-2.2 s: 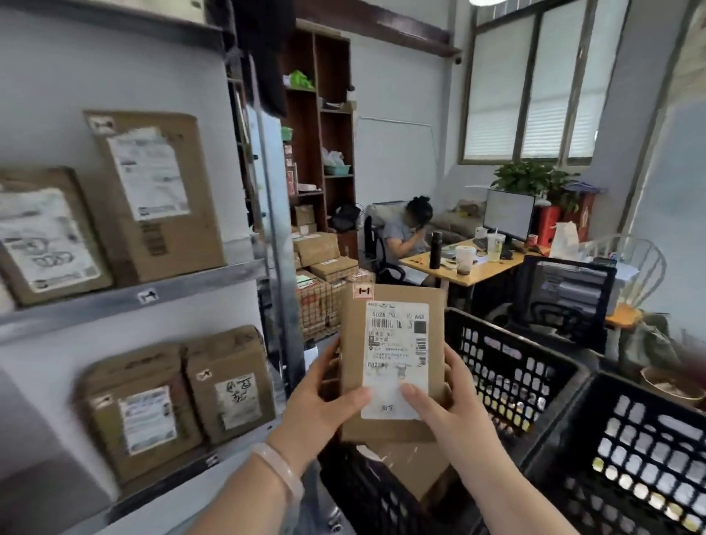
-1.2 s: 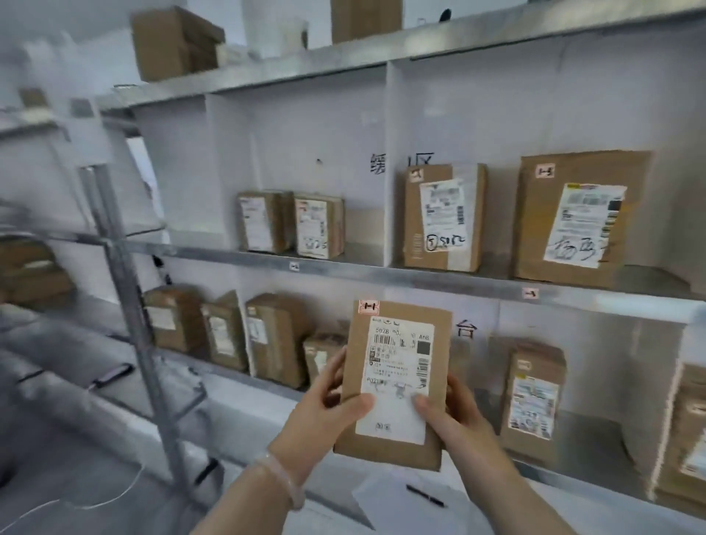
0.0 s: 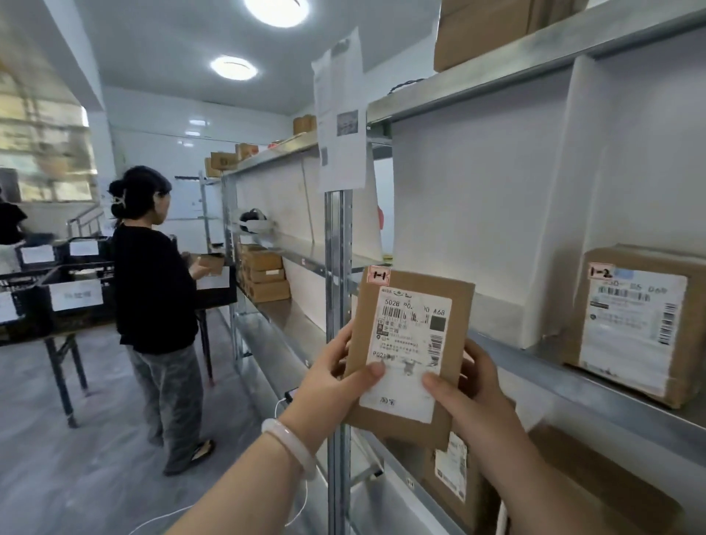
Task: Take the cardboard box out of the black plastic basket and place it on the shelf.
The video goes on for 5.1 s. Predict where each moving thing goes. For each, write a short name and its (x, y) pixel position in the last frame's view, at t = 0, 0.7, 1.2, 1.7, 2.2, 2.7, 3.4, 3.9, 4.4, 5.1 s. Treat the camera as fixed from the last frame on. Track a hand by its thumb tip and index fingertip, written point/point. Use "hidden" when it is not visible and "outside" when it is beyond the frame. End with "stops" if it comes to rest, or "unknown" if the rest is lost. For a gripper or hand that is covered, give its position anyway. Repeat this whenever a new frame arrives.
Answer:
small cardboard box with large white label, tagged 1-1: (408, 355) (389, 240) (375, 248) (355, 241) hidden hidden hidden hidden hidden hidden
left hand: (388, 367)/(372, 322) (351, 261)/(349, 237) (335, 278)/(332, 254) (378, 307)/(388, 278) outside unknown
right hand: (420, 380)/(457, 332) (400, 254)/(437, 234) (381, 263)/(412, 241) (381, 303)/(404, 270) outside unknown

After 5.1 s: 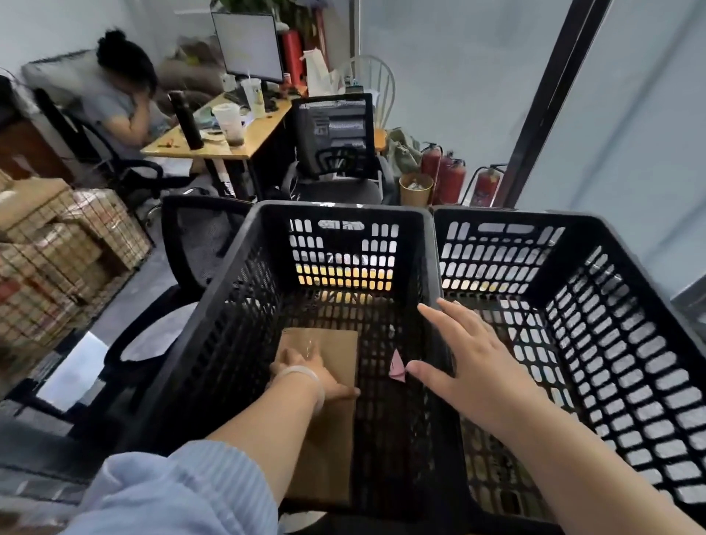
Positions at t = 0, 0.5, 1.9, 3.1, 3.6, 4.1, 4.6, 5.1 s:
large taped cardboard box marked 7786: (318, 410) (318, 404) (366, 239) outside hidden hidden hidden hidden
left hand: (357, 390)/(311, 339) (359, 387)/(320, 331) (327, 234)/(308, 195) unknown
right hand: (408, 360)/(422, 296) (401, 337)/(412, 286) (395, 241)/(419, 199) outside unknown

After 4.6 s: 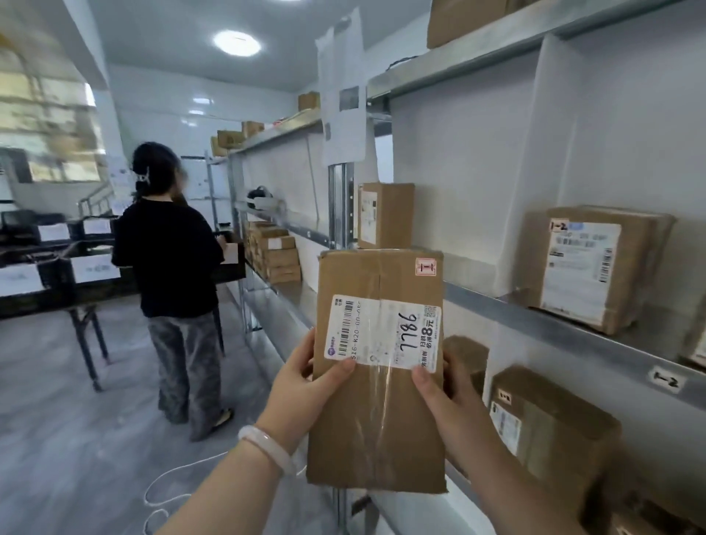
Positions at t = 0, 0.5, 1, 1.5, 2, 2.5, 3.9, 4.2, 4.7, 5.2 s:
large taped cardboard box marked 7786: (378, 370) (403, 233) (454, 207) (476, 210) (468, 207) (470, 208) (470, 208) (467, 208) (465, 209) (457, 205)
left hand: (354, 363)/(336, 325) (377, 233)/(368, 213) (424, 219)/(420, 200) (435, 233)/(432, 203) (426, 233)/(418, 197) (365, 216)/(361, 198) (389, 223)/(382, 197) (433, 233)/(428, 200) (435, 228)/(432, 205) (430, 223)/(421, 190)
right hand: (415, 364)/(428, 333) (421, 236)/(447, 208) (454, 208)/(481, 187) (459, 244)/(484, 217) (445, 240)/(485, 209) (368, 235)/(381, 205) (382, 227)/(391, 205) (450, 240)/(486, 208) (455, 235)/(487, 212) (429, 243)/(445, 210)

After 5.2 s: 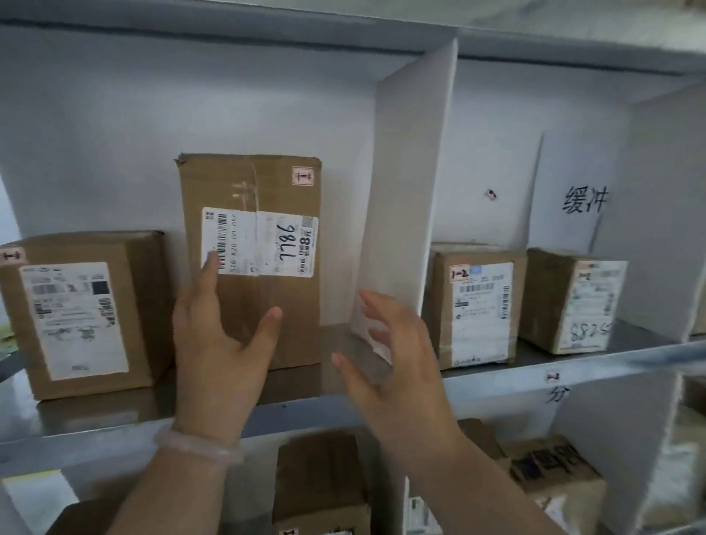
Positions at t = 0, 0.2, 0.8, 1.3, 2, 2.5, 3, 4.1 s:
small cardboard box labelled D5 069, tagged 1-2: (474, 307) (474, 307) (476, 302) (458, 290) stops
small cardboard box marked 8825: (574, 302) (574, 302) (574, 302) (574, 302) (574, 302) (565, 293) (541, 288) (521, 286)
left hand: (278, 311)/(220, 251) (378, 308)/(324, 247) (492, 339)/(446, 287) (477, 319)/(440, 281) (583, 316)/(552, 272) (564, 310)/(534, 277) (546, 303)/(518, 272) outside
right hand: (329, 355)/(357, 289) (475, 343)/(500, 290) (505, 331)/(519, 282) (488, 310)/(497, 274) (606, 308)/(640, 269) (580, 300)/(593, 280) (564, 293)/(568, 270) outside

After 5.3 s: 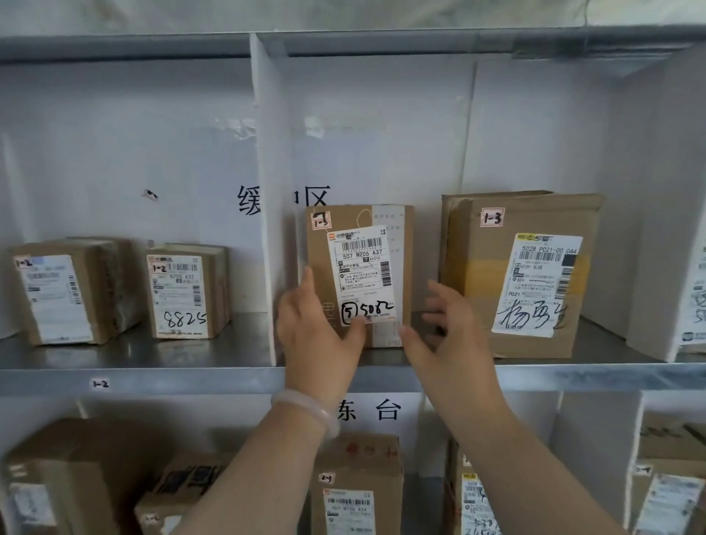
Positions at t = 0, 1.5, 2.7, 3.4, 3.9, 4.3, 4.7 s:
narrow cardboard box marked 5082, tagged 1-4: (694, 303) (694, 303) (694, 303) (694, 303) (694, 303) (699, 283) outside
left hand: (360, 314)/(305, 264) (539, 345)/(510, 280) outside outside outside outside outside/(689, 278)
right hand: (399, 326)/(427, 278) (569, 347)/(616, 294) outside outside outside (704, 301)/outside outside

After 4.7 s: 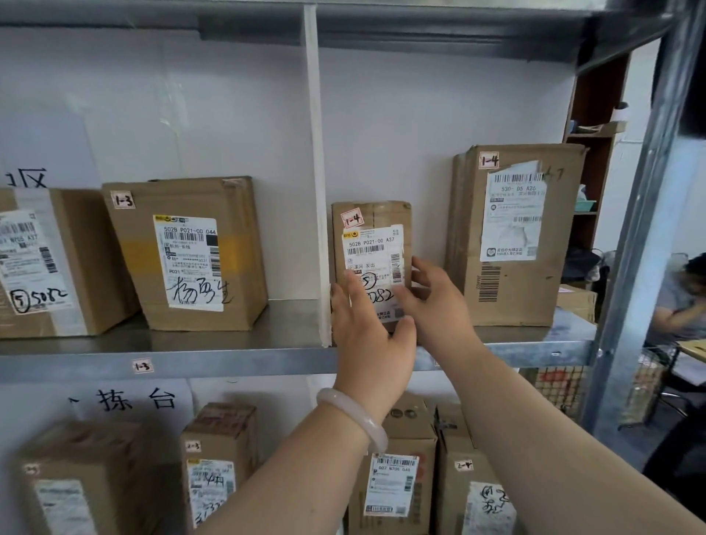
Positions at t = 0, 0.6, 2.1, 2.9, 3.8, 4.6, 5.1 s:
narrow cardboard box marked 5082, tagged 1-4: (373, 268) (385, 259) (386, 314) stops
cardboard box printed LS, tagged 2-4: (477, 480) (477, 480) (477, 480) (491, 449) stops
cardboard box with round printed icons, tagged 2-4: (394, 469) (394, 469) (394, 469) (394, 469) (394, 469) (398, 444) (401, 447)
left hand: (402, 310)/(344, 264) (394, 299)/(374, 267) outside/(442, 480) outside/(447, 472) outside/(368, 496) (399, 529)/(356, 474) outside/(272, 520)
right hand: (397, 285)/(407, 255) (407, 293)/(418, 268) outside/(515, 497) (522, 522)/(527, 472) (436, 530)/(435, 489) (420, 525)/(428, 478) outside/(355, 525)

